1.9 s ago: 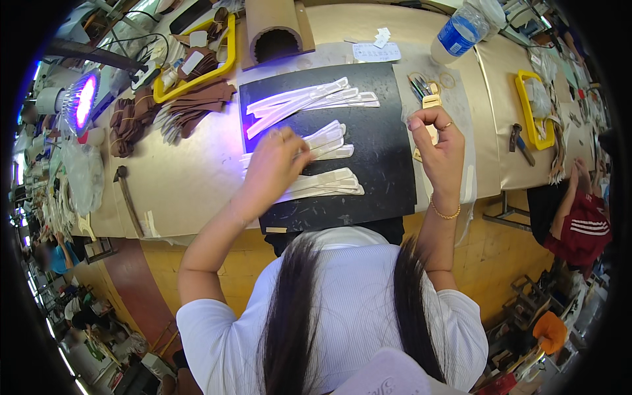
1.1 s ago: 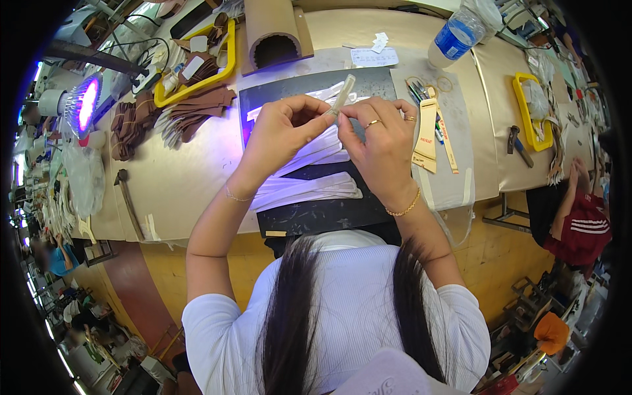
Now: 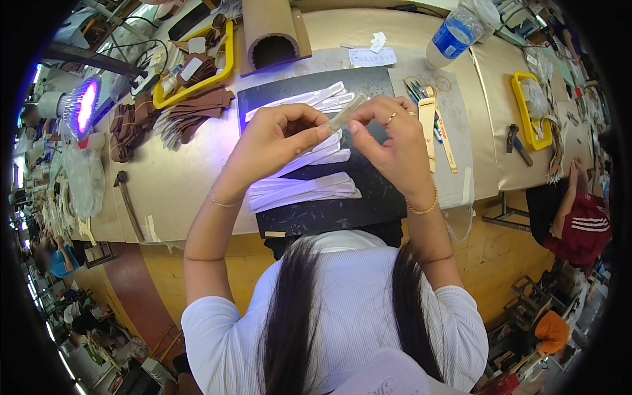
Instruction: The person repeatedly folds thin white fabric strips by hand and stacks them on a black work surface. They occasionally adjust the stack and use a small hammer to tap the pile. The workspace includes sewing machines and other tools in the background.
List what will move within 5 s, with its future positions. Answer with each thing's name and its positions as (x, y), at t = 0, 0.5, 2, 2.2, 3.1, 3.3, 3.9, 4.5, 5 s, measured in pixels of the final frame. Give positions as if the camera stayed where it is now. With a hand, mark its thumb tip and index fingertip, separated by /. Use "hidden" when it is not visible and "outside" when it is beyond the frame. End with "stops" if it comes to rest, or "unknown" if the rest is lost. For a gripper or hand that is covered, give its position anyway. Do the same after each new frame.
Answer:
white fabric strip: (329, 126) (309, 186) hidden hidden hidden hidden hidden hidden hidden
white fabric strip: hidden (296, 109) (343, 108) (343, 114) (343, 118) (328, 127) (339, 123) (334, 130) (313, 169)
left hand: (326, 133)/(324, 130) (310, 187)/(309, 182) (342, 113)/(336, 116) (342, 118)/(335, 119) (340, 126)/(334, 123) (326, 133)/(321, 135) (338, 132)/(331, 130) (333, 138)/(328, 136) (315, 168)/(314, 166)
right hand: (352, 127)/(357, 126) (407, 123)/(413, 124) (355, 115)/(360, 114) (353, 116)/(356, 110) (356, 118)/(356, 114) (382, 111)/(383, 110) (347, 129)/(351, 127) (367, 123)/(370, 120) (452, 141)/(451, 142)

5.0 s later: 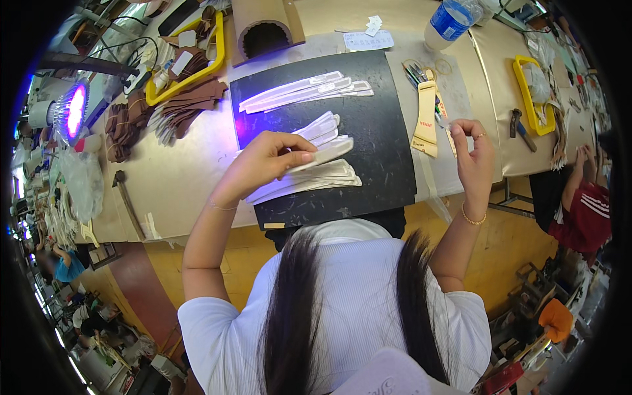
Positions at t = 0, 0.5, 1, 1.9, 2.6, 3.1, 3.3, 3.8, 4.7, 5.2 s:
white fabric strip: hidden hidden (317, 90) (342, 104) (330, 119) (296, 142) hidden hidden hidden hidden
white fabric strip: hidden hidden hidden (257, 97) (257, 97) (257, 97) (288, 85) (310, 75) (336, 99) (318, 124)
left hand: (312, 156)/(312, 154) (300, 107)/(294, 99) (317, 94)/(313, 84) (338, 116)/(341, 79) (326, 122)/(322, 87) (297, 131)/(294, 121) (303, 95)/(297, 81) (317, 82)/(313, 79) (338, 111)/(333, 104) (326, 119)/(324, 118)
right hand: (454, 126)/(454, 127) (468, 197)/(469, 201) (456, 201)/(467, 198) (355, 112)/(359, 103) (384, 108)/(389, 106) (417, 107)/(423, 106) (406, 107)/(412, 105) (397, 86)/(404, 85) (354, 105)/(358, 102) (404, 98)/(407, 95)

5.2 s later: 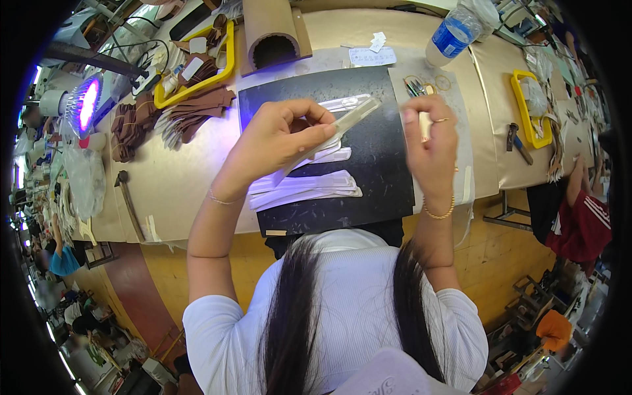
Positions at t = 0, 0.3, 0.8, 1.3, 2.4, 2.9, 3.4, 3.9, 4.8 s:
white fabric strip: (333, 131) (323, 157) (323, 177) hidden hidden hidden hidden hidden hidden
white fabric strip: hidden (320, 106) (320, 106) (322, 105) (330, 106) (297, 101) (334, 128) (360, 143) (372, 138)
left hand: (331, 131)/(329, 130) (322, 158)/(321, 157) (307, 180)/(303, 174) (313, 124)/(308, 115) (332, 108)/(324, 101) (300, 105)/(299, 98) (331, 130)/(330, 124) (365, 143)/(361, 141) (367, 149)/(363, 138)
right hand: (405, 112)/(407, 109) (420, 125)/(421, 126) (433, 121)/(435, 122) (410, 115)/(412, 110) (403, 107)/(402, 105) (461, 213)/(462, 217) (456, 212)/(457, 215) (475, 181)/(475, 180) (382, 143)/(387, 139)

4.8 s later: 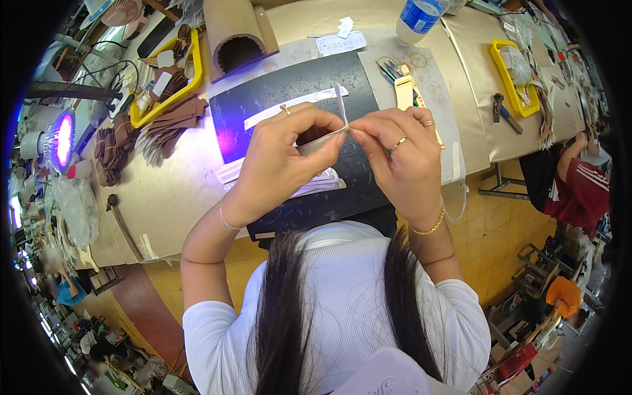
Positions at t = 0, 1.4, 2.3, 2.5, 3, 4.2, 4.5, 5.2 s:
white fabric strip: (294, 103) (294, 103) (317, 89) (328, 86) (316, 102) (294, 173) hidden hidden
left hand: (340, 141)/(336, 130) (296, 142)/(288, 133) (327, 87)/(323, 84) (328, 91)/(324, 89) (315, 109)/(313, 104) (295, 180)/(289, 170) (299, 197)/(291, 170) (307, 195)/(298, 172)
right hand: (356, 133)/(360, 128) (400, 114)/(404, 114) (352, 80)/(356, 75) (342, 91)/(346, 85) (363, 89)/(367, 88) (490, 181)/(495, 177) unknown

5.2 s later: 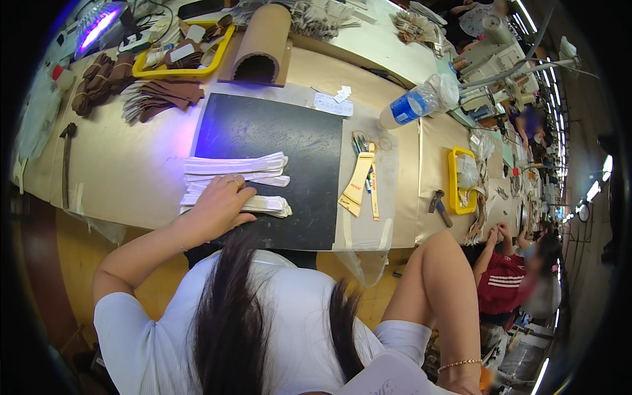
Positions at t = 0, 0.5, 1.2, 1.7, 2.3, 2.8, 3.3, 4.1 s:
bundle of white fabric strips: (255, 204) (255, 204) (255, 204) (255, 204) (261, 211) (257, 221) (258, 220) (263, 206)
left hand: (252, 218)/(251, 195) (248, 221)/(248, 199) (256, 224)/(260, 202) (260, 221)/(266, 202) (305, 208)/(306, 206) (298, 230)/(299, 221) (301, 216)/(306, 214) (264, 231)/(284, 208)

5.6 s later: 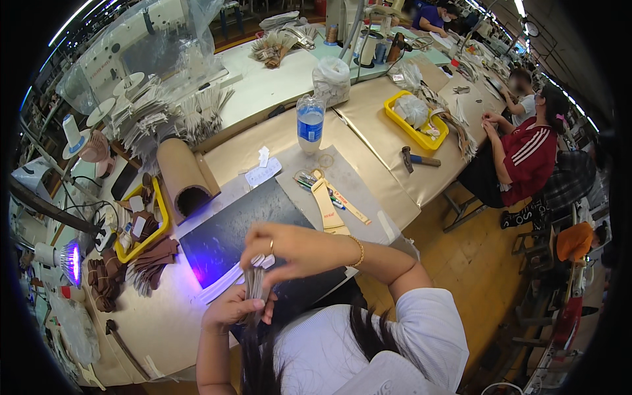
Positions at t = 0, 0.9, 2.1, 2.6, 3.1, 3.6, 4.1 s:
bundle of white fabric strips: (255, 291) (207, 263) (163, 273) (187, 262) (159, 271) (179, 267) (175, 268)
glossy white fabric strip: hidden hidden hidden (198, 260) (202, 248) (204, 241) (197, 242)
glossy white fabric strip: hidden hidden hidden hidden hidden (185, 265) (208, 262)
left hand: (260, 302)/(272, 297) (214, 264)/(218, 260) (164, 267)/(168, 267) (195, 262)/(196, 257) (168, 268)/(164, 265) (186, 269)/(185, 265) (187, 275)/(185, 269)
right hand: (268, 277)/(253, 264) (221, 247)/(219, 230) (218, 217)/(223, 217) (200, 235)/(200, 230) (224, 225)/(230, 224) (216, 227)/(222, 223) (229, 236)/(232, 235)

